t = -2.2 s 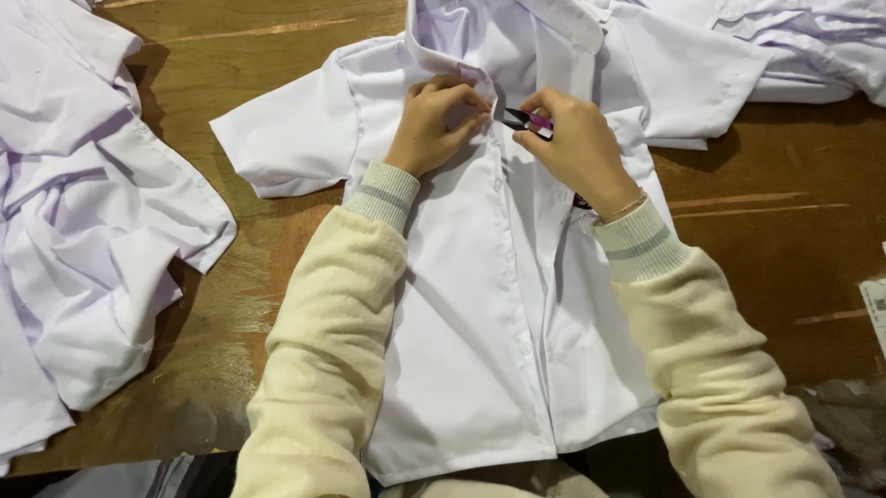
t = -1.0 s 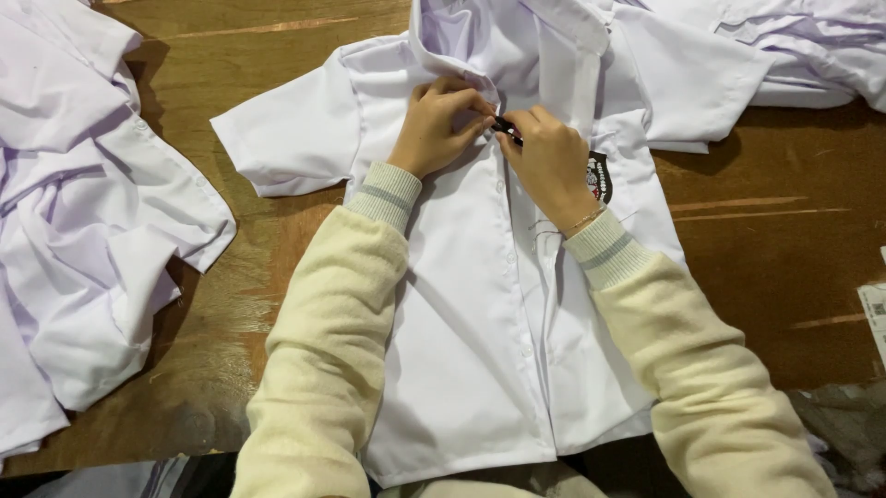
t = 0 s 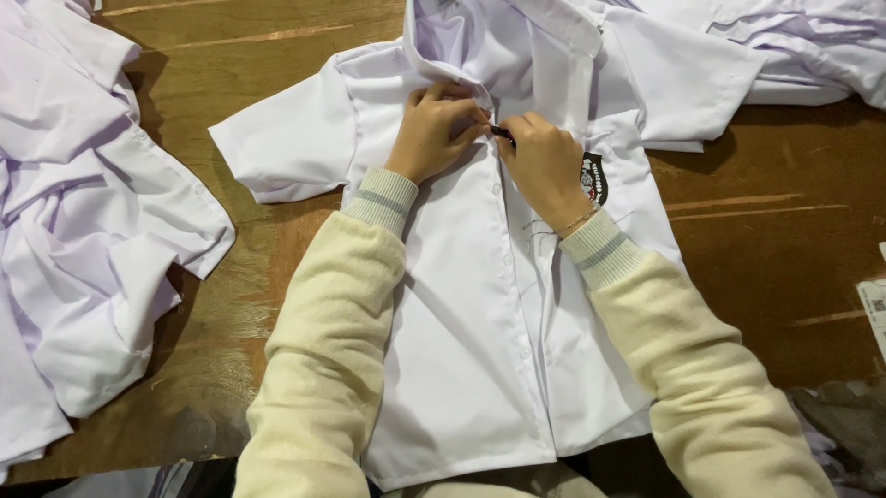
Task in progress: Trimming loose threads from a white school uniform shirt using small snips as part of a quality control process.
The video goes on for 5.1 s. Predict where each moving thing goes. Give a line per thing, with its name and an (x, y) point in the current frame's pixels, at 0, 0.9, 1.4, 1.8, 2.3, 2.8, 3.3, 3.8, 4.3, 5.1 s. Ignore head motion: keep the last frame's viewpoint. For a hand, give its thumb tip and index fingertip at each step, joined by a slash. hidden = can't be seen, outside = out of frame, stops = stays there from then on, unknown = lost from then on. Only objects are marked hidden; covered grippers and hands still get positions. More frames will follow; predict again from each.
black and purple thread snips: (504, 134) (504, 134) (505, 135) (512, 134) (528, 120) (520, 128) (518, 129) (529, 122) (534, 121) (543, 180)
left hand: (485, 128)/(483, 127) (484, 123)/(480, 123) (485, 123)/(478, 123) (482, 120)/(474, 120) (469, 135)/(460, 132) outside outside (422, 283)/(443, 267) (505, 204)/(501, 194) (498, 182)/(495, 176)
right hand: (499, 139)/(508, 135) (497, 140)/(508, 134) (498, 141)/(509, 136) (502, 137)/(509, 129) (516, 115)/(522, 111) (508, 126)/(516, 121) (504, 125)/(513, 119) (517, 117)/(520, 118) (534, 122)/(530, 113) (535, 187)/(533, 176)

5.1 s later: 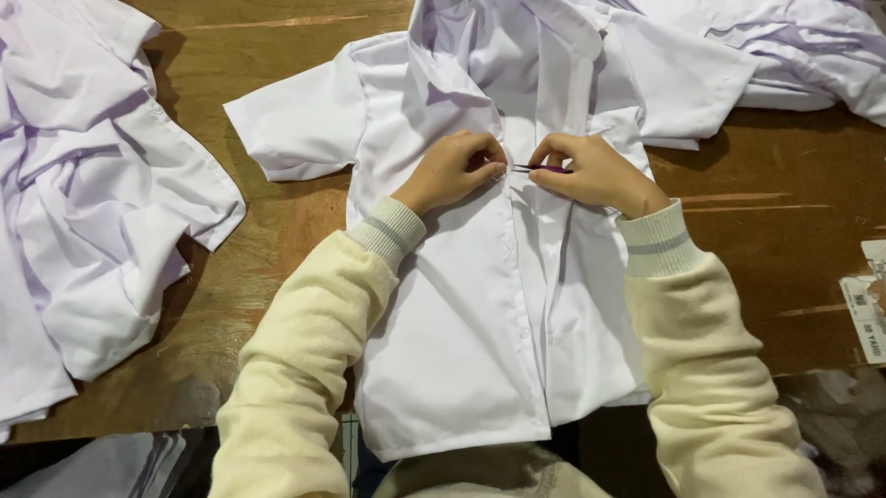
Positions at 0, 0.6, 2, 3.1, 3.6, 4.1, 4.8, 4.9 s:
left hand: (502, 170)/(500, 163) (503, 169)/(500, 164) (503, 171)/(501, 167) (215, 483)/(222, 490) (211, 466)/(200, 495) (339, 382)/(353, 337) (507, 255)/(513, 251) (511, 256)/(511, 248)

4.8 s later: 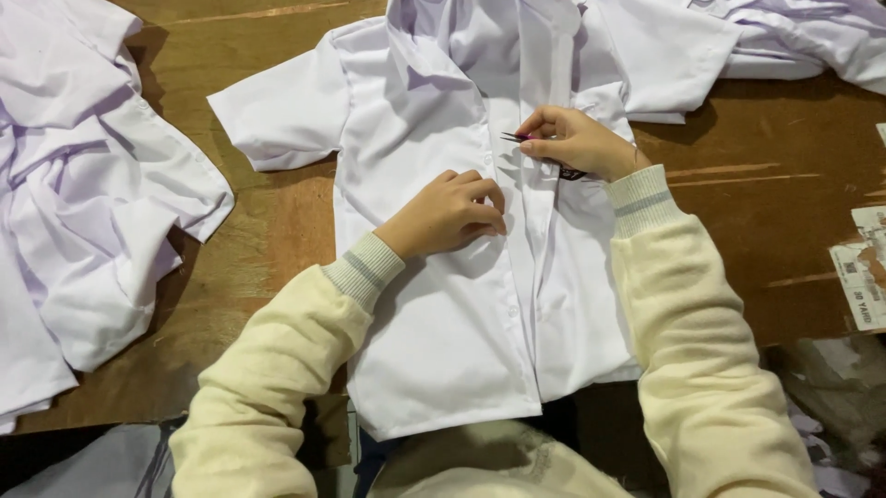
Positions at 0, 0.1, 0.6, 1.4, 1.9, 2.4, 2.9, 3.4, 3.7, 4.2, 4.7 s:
black and purple thread snips: (526, 137) (524, 137) (526, 134) (532, 219) (530, 220) (531, 220) (535, 205) (531, 203) (532, 200) (528, 206) (514, 151)
left hand: (496, 234)/(501, 230) (499, 235)/(499, 227) (501, 223)/(495, 216) (498, 215)/(493, 211) (500, 215)/(493, 212) (500, 215)/(492, 212) (470, 214)/(467, 206) (254, 467)/(259, 471) (259, 421)/(246, 421) (321, 446)/(344, 401) (328, 108)/(298, 77)
right hand: (524, 151)/(519, 135) (524, 150)/(519, 135) (525, 149)/(522, 131) (527, 233)/(519, 215) (520, 233)/(516, 217) (520, 233)/(516, 221) (527, 217)/(524, 196) (518, 212)/(517, 201) (519, 208)/(518, 195) (509, 221)/(525, 223) (496, 166)/(515, 172)

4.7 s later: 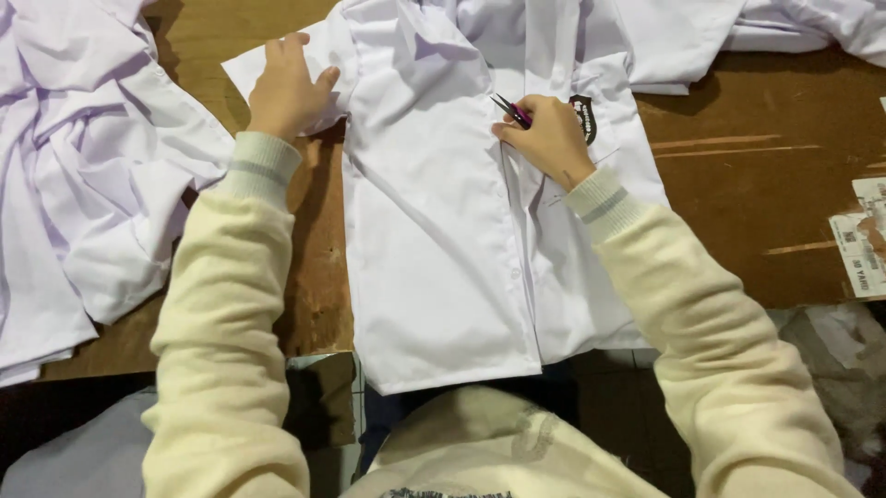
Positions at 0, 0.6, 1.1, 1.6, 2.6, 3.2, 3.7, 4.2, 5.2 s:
white school uniform shirt with pocket badge: (500, 162) (496, 163) (494, 159) (489, 108) stops
black and purple thread snips: (515, 112) outside outside (589, 44) (502, 190) (540, 189) (532, 134) (536, 147) (535, 179)
left hand: (334, 70)/(305, 38) (347, 34)/(327, 2) (364, 11)/(355, 10) unknown
right hand: (498, 128)/(516, 133) outside outside outside (491, 218)/(492, 191) (524, 225)/(526, 195) (516, 145)/(520, 133) (526, 168)/(523, 141) (528, 196)/(518, 177)

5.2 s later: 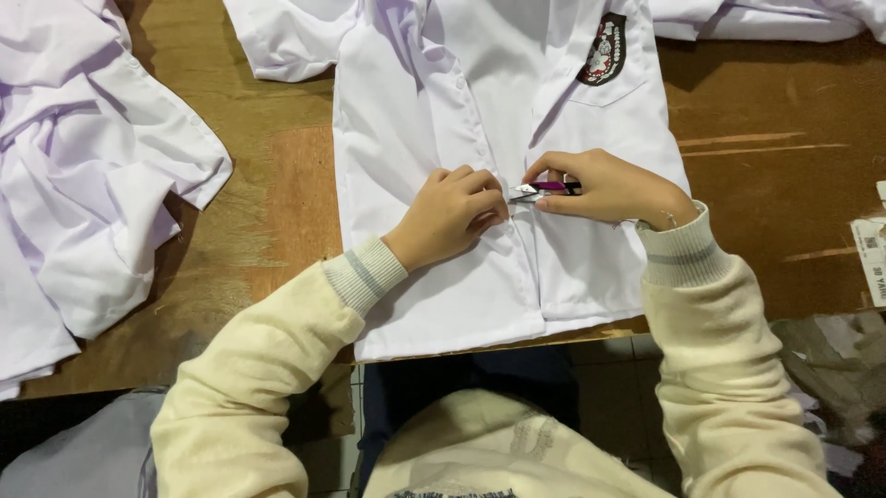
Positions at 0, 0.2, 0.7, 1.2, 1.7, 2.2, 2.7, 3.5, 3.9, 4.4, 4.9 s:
black and purple thread snips: (548, 190) (547, 188) (544, 188) (546, 188) (550, 182) (552, 210) (545, 213) (544, 214) (545, 214) (561, 186) (584, 160)
left hand: (499, 219)/(499, 214) (504, 214)/(499, 212) (503, 208)/(499, 211) (497, 207)/(495, 203) (499, 210)/(497, 208) (494, 213)/(492, 214) (505, 211)/(500, 213) (508, 214)/(503, 217) (506, 213)/(502, 216) (481, 183)/(478, 182) (298, 412)/(295, 423)
right hand: (540, 209)/(530, 186) (538, 209)/(529, 188) (538, 208)/(530, 188) (537, 208)/(530, 188) (543, 201)/(536, 183) (543, 228)/(530, 215) (538, 234)/(520, 216) (539, 231)/(520, 214) (538, 229)/(521, 214) (552, 208)/(542, 189) (571, 177)/(564, 163)

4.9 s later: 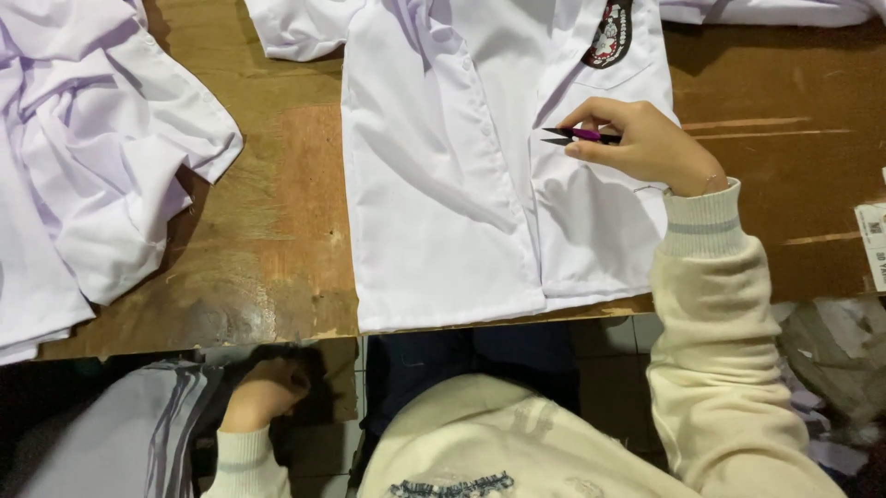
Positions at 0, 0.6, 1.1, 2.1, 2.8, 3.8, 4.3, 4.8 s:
white school uniform shirt with pocket badge: (505, 90) (505, 90) (505, 90) (504, 88) (509, 94) (525, 100) stops
black and purple thread snips: (583, 136) (585, 125) (711, 117) (711, 156) stops
left hand: (298, 385)/(296, 396) (289, 339)/(283, 345) (306, 380)/(317, 364) unknown
right hand: (569, 151)/(563, 138) (571, 137)/(565, 122) (691, 121)/(711, 109) (516, 283)/(539, 269) (542, 318)/(545, 304) (609, 349)/(604, 333) (564, 346)/(533, 324) (548, 336)/(532, 321)

